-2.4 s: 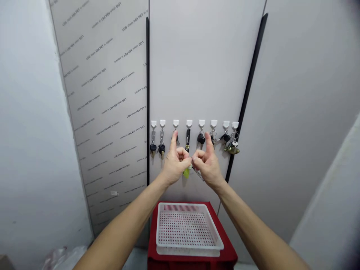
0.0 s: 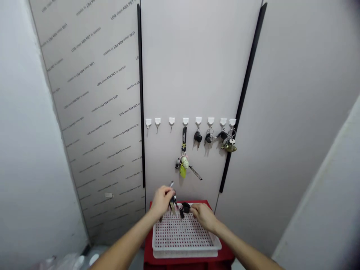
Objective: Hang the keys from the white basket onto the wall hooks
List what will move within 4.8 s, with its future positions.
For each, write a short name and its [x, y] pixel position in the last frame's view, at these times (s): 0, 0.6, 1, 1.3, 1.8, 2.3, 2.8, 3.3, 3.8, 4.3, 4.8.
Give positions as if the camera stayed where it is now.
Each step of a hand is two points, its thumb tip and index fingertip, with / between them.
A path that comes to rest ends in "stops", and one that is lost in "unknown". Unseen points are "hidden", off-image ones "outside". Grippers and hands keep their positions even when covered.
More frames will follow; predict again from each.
black keys with silver clasp: [171, 200] [174, 222] [176, 219] [175, 222] [169, 219] [169, 219] [169, 219] hidden hidden hidden hidden
black keys with silver clasp: [174, 202] [177, 224] [179, 221] [179, 222] [179, 222] [179, 222] [179, 222] hidden hidden hidden hidden
round black-headed keys: [185, 208] [182, 218] [187, 230] [187, 230] [187, 230] [187, 230] [187, 230] [187, 230] [187, 230] hidden hidden
lanyard keychain with green charm: [183, 163] [183, 163] [183, 163] [183, 163] [185, 163] [182, 163] [180, 207] [184, 218] [174, 206] [175, 210] [175, 210]
black keys with red mark: [198, 137] [198, 137] [197, 136] [197, 135] [201, 125] [192, 204] [193, 224] [196, 228] [196, 228] [196, 228] hidden
black key with metal rings: [209, 137] [209, 137] [209, 137] [209, 137] [209, 137] [209, 137] [209, 137] [209, 137] [209, 137] [211, 136] [215, 132]
black keys with long blade: [222, 136] [222, 136] [222, 136] [222, 136] [222, 136] [222, 136] [222, 136] [222, 136] [225, 129] [207, 183] [206, 218]
left hand: [172, 192]/[174, 196] [174, 213]/[176, 217] [175, 214]/[174, 207] [175, 212]/[174, 209] [188, 142]/[185, 142] [188, 135]/[188, 140] [182, 182]/[185, 186] [185, 213]/[191, 215] [183, 218]/[186, 223] [212, 139]/[204, 135] [212, 127]/[212, 128]
right hand: [191, 208]/[193, 218] [193, 219]/[192, 226] [196, 137]/[201, 133] [196, 136]/[198, 137] [199, 126]/[201, 128] [195, 207]/[194, 206] [197, 230]/[194, 224] [222, 140]/[225, 137] [228, 128]/[228, 127] [213, 183]/[209, 183] [209, 225]/[203, 219]

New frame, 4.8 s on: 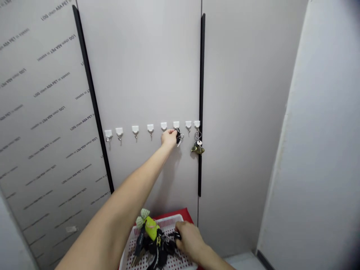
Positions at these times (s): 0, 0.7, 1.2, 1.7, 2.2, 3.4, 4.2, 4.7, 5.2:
black key with metal rings: [178, 137] [182, 131] [185, 129] [177, 151] [155, 225] hidden hidden hidden hidden
black keys with long blade: [175, 236] hidden hidden [178, 262] stops
key bunch with gold ornament: [198, 147] [197, 144] [198, 145] [195, 140] [167, 211] [175, 253] stops
left hand: [176, 132]/[177, 133] [179, 122]/[181, 121] [183, 118]/[184, 116] [177, 139]/[179, 137] [158, 213]/[161, 210] [155, 205]/[158, 215] [129, 177]/[136, 202] [138, 217]/[138, 225] [146, 239]/[149, 235]
right hand: [182, 241]/[177, 235] [195, 140]/[199, 139] [202, 133]/[201, 135] [199, 123]/[198, 125] [167, 202]/[167, 205] [155, 206]/[161, 216] [148, 171]/[148, 194] [149, 244]/[151, 241] [151, 234]/[154, 236]

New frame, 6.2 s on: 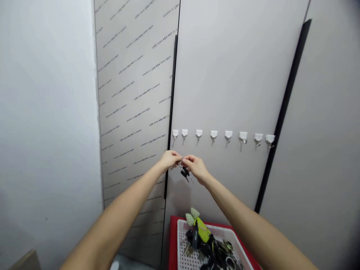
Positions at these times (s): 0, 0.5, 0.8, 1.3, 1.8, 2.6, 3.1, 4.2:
black key with metal rings: [184, 172] [173, 146] [172, 149] stops
key bunch with gold ornament: [229, 261] [229, 261] [229, 261] [229, 261] [229, 259] [206, 198] [188, 197] [184, 153]
left hand: [182, 160]/[181, 160] [172, 139]/[173, 139] [172, 142]/[172, 143] [169, 176]/[170, 175] [195, 227]/[198, 227] [209, 221]/[211, 224] [192, 179]/[194, 182] [181, 153]/[183, 148]
right hand: [183, 160]/[182, 162] [176, 139]/[175, 140] [174, 141]/[173, 142] [207, 219]/[205, 220] [226, 246]/[223, 248] [213, 200]/[213, 200] [194, 186]/[194, 190] [189, 147]/[187, 148]

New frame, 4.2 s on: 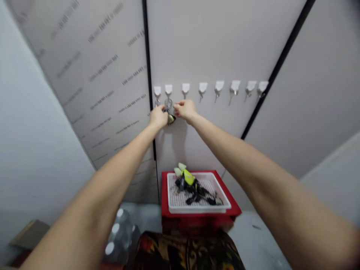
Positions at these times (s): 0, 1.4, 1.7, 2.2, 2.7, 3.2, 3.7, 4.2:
black keys with red mark: hidden [200, 189] [207, 188] [190, 134] [185, 108] [184, 111] stops
black keys with long blade: [213, 201] [213, 201] [213, 201] [213, 201] [213, 201] [213, 201] [215, 204] [207, 188]
left hand: [166, 114]/[167, 109] [195, 189]/[198, 185] [199, 191]/[200, 184] [189, 136]/[192, 138] [182, 110]/[186, 112] [188, 154]/[191, 151] [203, 194]/[205, 192] [206, 190]/[206, 187]
right hand: [174, 107]/[173, 109] [208, 195]/[205, 194] [208, 185]/[209, 187] [192, 125]/[195, 130] [186, 97]/[187, 101] [201, 159]/[197, 157] [224, 205]/[218, 206] [208, 184]/[210, 184]

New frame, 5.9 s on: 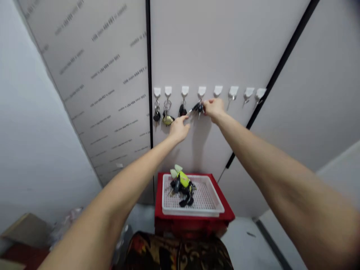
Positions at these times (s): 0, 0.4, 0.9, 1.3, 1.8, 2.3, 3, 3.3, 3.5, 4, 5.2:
black keys with silver clasp: hidden hidden hidden hidden [177, 189] [177, 189] [177, 189] [177, 189] [177, 189] [176, 189] [188, 181]
lanyard keychain with green charm: [183, 179] [183, 179] [186, 182] [195, 184] [199, 179] [205, 168] [210, 142] stops
left hand: [189, 127]/[189, 120] [177, 184]/[179, 181] [177, 189]/[179, 184] [192, 184]/[193, 172] [204, 159]/[204, 158] [211, 149]/[209, 147] [217, 124]/[213, 123] [213, 130]/[212, 125] [205, 145]/[204, 139] [174, 188]/[176, 186] [181, 177]/[187, 177]

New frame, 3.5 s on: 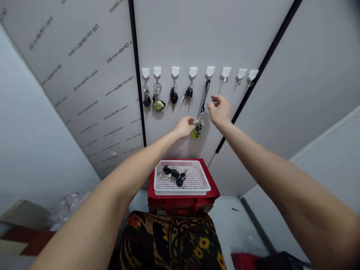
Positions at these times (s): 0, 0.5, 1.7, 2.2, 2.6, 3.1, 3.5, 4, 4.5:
black keys with silver clasp: [166, 170] [166, 172] [178, 164] [225, 94] [222, 98] [218, 105] stops
black keys with silver clasp: [174, 173] [174, 173] [174, 173] [174, 173] [174, 173] [174, 173] [173, 175] [173, 176] [178, 165]
left hand: [194, 128]/[195, 122] [165, 171]/[167, 169] [172, 160]/[177, 160] [217, 98]/[221, 92] [215, 100]/[219, 95] [193, 130]/[196, 124] [171, 177]/[175, 174] [169, 175]/[171, 176] [172, 172]/[177, 167]
right hand: [207, 105]/[207, 101] [178, 175]/[178, 177] [186, 161]/[186, 162] [231, 76]/[233, 76] [223, 84]/[225, 83] [218, 103]/[217, 99] [178, 181]/[178, 179] [180, 180]/[178, 179] [184, 165]/[185, 164]

